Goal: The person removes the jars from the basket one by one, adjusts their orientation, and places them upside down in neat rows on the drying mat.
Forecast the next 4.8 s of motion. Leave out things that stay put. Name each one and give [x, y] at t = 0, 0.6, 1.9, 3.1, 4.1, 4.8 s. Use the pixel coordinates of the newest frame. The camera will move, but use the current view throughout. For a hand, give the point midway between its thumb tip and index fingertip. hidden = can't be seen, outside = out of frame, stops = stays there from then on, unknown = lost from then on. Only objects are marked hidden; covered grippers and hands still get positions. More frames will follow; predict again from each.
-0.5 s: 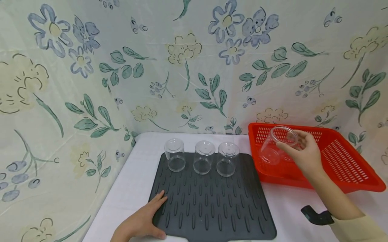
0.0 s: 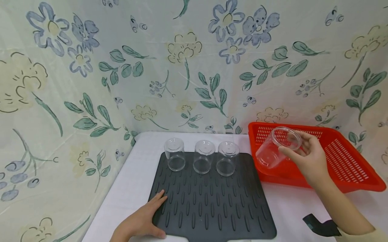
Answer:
clear plastic jar: [278, 148] [265, 158] [232, 181] [224, 191] [220, 196] [218, 198]
right hand: [292, 139] [278, 151] [241, 174] [232, 183] [227, 189] [225, 192]

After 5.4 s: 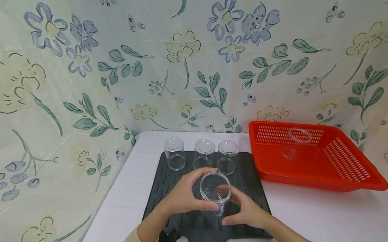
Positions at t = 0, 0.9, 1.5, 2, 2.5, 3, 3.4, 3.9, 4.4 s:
clear plastic jar: [215, 195] [217, 195] [221, 195] [223, 191] [225, 189] [228, 189] stops
left hand: [220, 187] [217, 187] [211, 189] [211, 193] [216, 196] [224, 201] [227, 202] [226, 204] [204, 199]
right hand: [223, 203] [226, 204] [239, 197] [244, 187] [243, 180] [236, 179] [234, 181] stops

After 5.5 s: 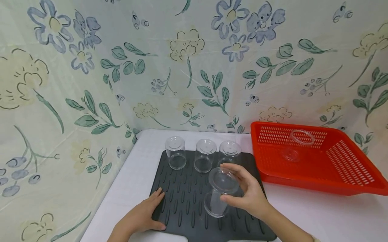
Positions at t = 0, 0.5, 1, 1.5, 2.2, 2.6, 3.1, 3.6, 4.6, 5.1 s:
clear plastic jar: [221, 192] [204, 190] [190, 185] [181, 177] [172, 175] stops
right hand: [226, 180] [207, 179] [193, 174] [182, 166] [173, 164] [173, 167] [178, 167] [191, 170] [246, 164] [274, 159]

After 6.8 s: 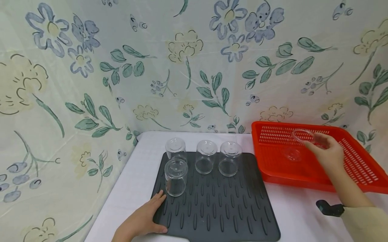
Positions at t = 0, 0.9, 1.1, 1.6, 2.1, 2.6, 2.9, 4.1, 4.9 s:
clear plastic jar: [298, 145] [300, 145] [299, 146] [299, 145] [297, 145] [294, 144] [293, 144] [295, 145] [281, 148]
right hand: [314, 136] [313, 134] [312, 135] [310, 137] [308, 137] [305, 135] [305, 133] [306, 136] [293, 140]

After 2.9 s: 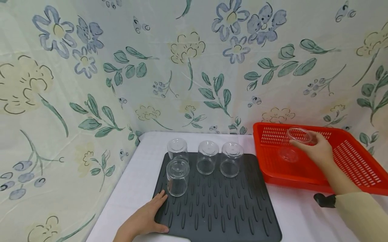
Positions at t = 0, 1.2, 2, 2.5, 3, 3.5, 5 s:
clear plastic jar: [295, 145] [296, 146] [281, 150] [266, 159] [249, 169] [238, 177] [234, 183]
right hand: [307, 135] [308, 137] [294, 141] [276, 149] [257, 158] [245, 167] [239, 175]

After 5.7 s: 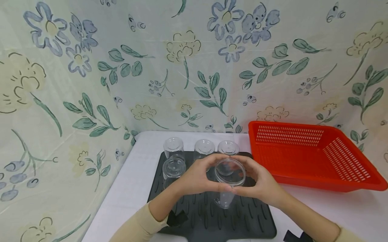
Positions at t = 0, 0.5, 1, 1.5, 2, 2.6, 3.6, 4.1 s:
clear plastic jar: [228, 183] [228, 184] [227, 185] [231, 186] [238, 183] [235, 184] [233, 187] [230, 182]
left hand: [233, 172] [233, 175] [231, 175] [224, 175] [222, 182] [227, 194] [229, 200] [225, 198]
right hand: [234, 173] [231, 192] [227, 198] [243, 195] [257, 181] [253, 174] [242, 176] [238, 173]

